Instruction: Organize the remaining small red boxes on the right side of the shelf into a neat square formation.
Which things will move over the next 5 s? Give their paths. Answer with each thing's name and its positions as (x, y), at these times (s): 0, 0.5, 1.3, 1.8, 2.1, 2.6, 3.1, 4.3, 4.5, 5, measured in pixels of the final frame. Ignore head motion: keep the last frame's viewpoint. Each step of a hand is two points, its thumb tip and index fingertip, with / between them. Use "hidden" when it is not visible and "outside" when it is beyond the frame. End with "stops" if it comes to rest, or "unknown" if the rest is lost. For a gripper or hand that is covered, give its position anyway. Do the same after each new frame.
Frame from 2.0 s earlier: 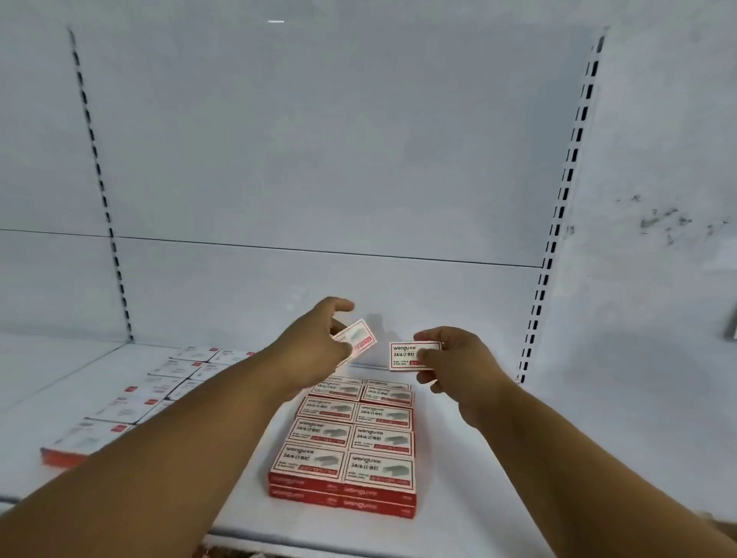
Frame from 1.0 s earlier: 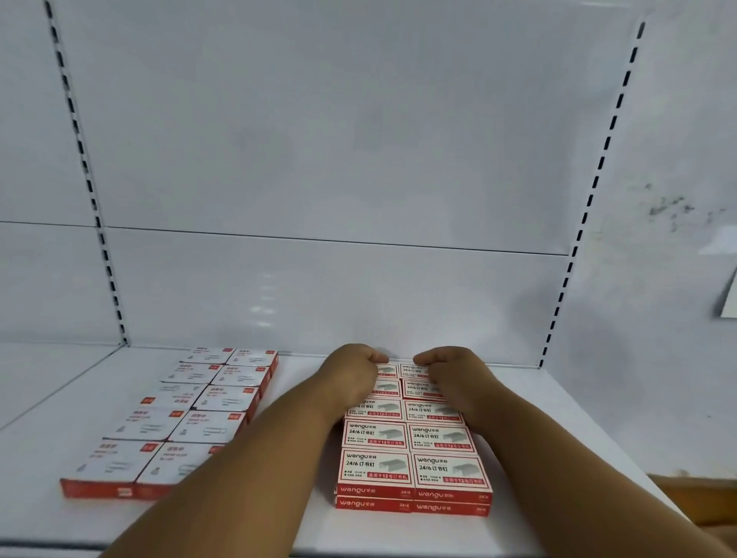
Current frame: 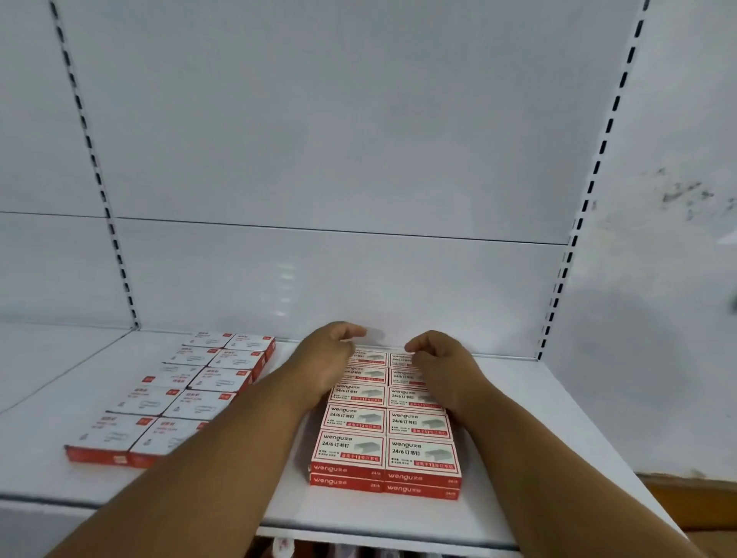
left hand: (352, 342)/(370, 330) (333, 420)/(304, 430) (354, 463)/(355, 416) (348, 458)/(346, 417) (349, 457)/(349, 417) (330, 390)/(314, 425) (339, 393)/(329, 421) (347, 359)/(336, 377) stops
right hand: (417, 353)/(404, 352) (415, 444)/(436, 424) (415, 477)/(427, 434) (433, 478)/(437, 453) (430, 479)/(437, 454) (462, 402)/(471, 440) (427, 402)/(450, 438) (424, 364)/(439, 387) (423, 367)/(438, 387) (424, 362)/(434, 382)

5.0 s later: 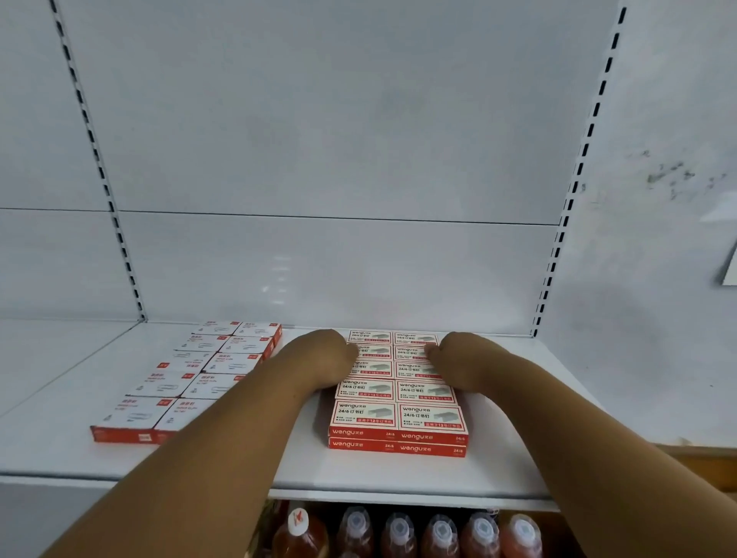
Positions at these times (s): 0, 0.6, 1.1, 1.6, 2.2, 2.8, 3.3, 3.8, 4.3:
left hand: (355, 341)/(343, 360) (352, 330)/(344, 348) (373, 325)/(381, 319) (378, 328)/(390, 319) (325, 304)/(372, 318) (318, 310)/(359, 335) (321, 315)/(356, 336) (325, 313)/(362, 336) (321, 301)/(360, 325)
right hand: (426, 341)/(436, 361) (428, 331)/(441, 354) (411, 328)/(412, 321) (409, 333)/(404, 332) (454, 307)/(431, 321) (455, 313)/(437, 325) (465, 316)/(434, 328) (454, 314)/(437, 318) (452, 301)/(433, 313)

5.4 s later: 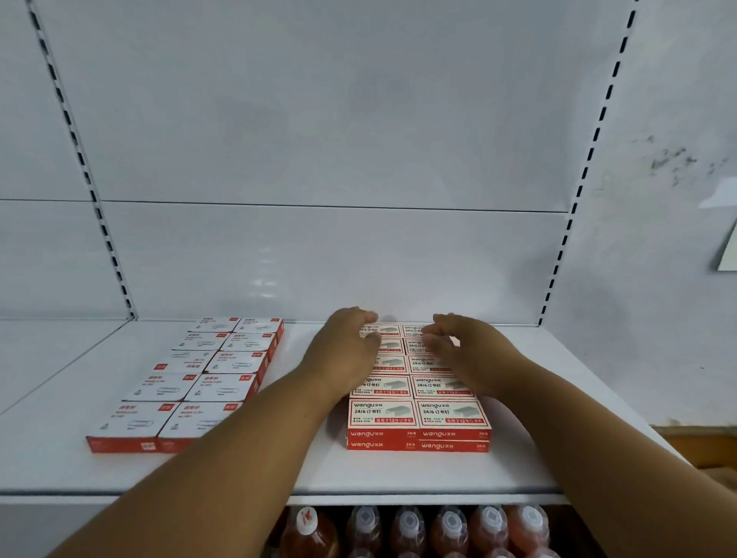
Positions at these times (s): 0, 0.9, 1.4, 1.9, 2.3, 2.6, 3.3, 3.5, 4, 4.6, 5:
left hand: (376, 327)/(377, 311) (366, 319)/(375, 315) (349, 325)/(346, 339) (357, 326)/(349, 348) (357, 322)/(347, 347) (355, 328)/(352, 349) (361, 319)/(347, 349) (361, 322)/(348, 349) (354, 323)/(342, 346) (367, 339)/(351, 361) (370, 358)/(344, 387)
right hand: (423, 336)/(419, 335) (423, 328)/(420, 335) (454, 320)/(461, 341) (433, 326)/(455, 351) (436, 318)/(454, 349) (435, 325)/(453, 350) (435, 320)/(453, 347) (433, 320)/(454, 346) (442, 328)/(461, 360) (442, 341)/(459, 371) (433, 391)/(426, 373)

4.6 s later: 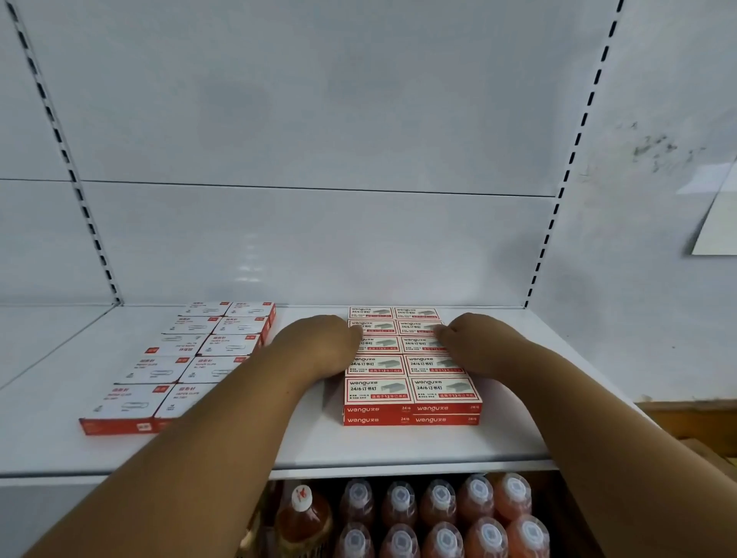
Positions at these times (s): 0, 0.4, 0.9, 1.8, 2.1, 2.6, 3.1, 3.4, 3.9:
left hand: (360, 321)/(344, 344) (364, 339)/(338, 367) (408, 412)/(402, 340) (367, 412)/(367, 381) (367, 409)/(368, 380) (367, 410)/(339, 385) (367, 415)/(360, 389) (374, 414)/(342, 400) (386, 420)/(368, 390)
right hand: (433, 323)/(450, 351) (428, 368)/(419, 352) (421, 416)/(417, 347) (455, 419)/(460, 390) (453, 418)/(461, 393) (452, 418)/(480, 394) (453, 416)/(485, 416) (498, 418)/(483, 411) (486, 383)/(470, 391)

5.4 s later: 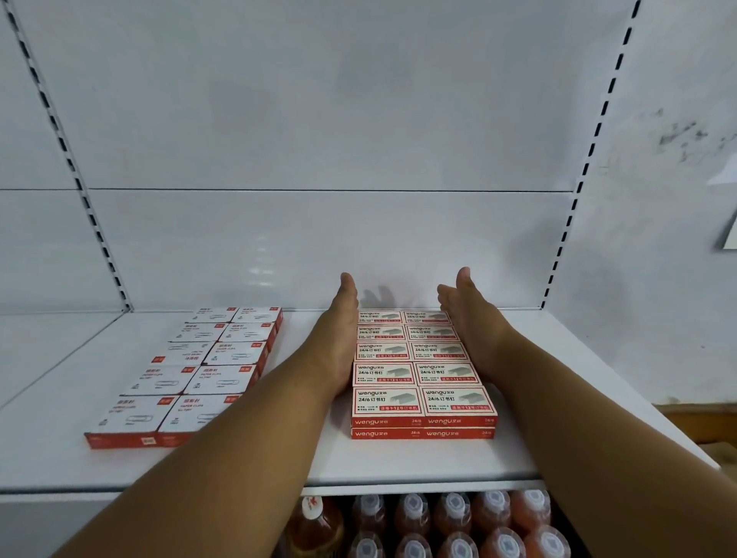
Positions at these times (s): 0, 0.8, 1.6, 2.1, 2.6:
left hand: (346, 274)/(374, 292) (358, 282)/(376, 307) (327, 303)/(343, 322) (340, 334)/(378, 345) (355, 341)/(397, 376)
right hand: (455, 267)/(433, 285) (444, 275)/(413, 310) (481, 304)/(453, 315) (485, 336)/(443, 366) (483, 347)/(440, 360)

